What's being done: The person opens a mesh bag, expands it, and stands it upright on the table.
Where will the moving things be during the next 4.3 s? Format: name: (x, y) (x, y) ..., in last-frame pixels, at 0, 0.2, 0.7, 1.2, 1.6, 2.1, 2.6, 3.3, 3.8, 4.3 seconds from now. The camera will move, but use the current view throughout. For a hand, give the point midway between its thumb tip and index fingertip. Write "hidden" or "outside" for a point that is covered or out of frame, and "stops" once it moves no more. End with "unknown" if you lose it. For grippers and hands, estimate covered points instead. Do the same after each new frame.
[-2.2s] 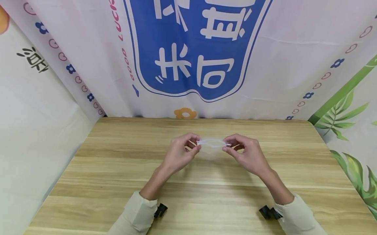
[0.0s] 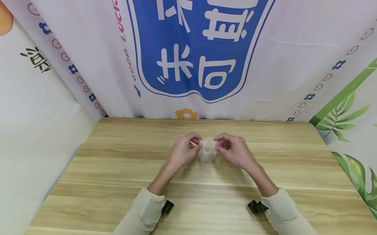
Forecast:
left hand: (196, 143) (195, 142) (198, 147) (199, 151) (199, 157) (198, 149) stops
right hand: (209, 145) (212, 143) (210, 148) (207, 148) (207, 145) (208, 152) (206, 158) (213, 151) (210, 152) (213, 153)

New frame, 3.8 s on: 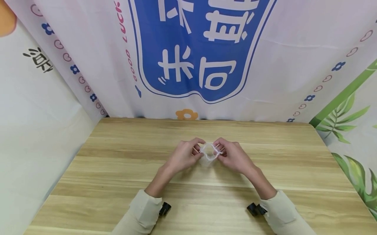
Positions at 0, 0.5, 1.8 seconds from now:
right hand: (210, 152) (213, 153) (219, 154)

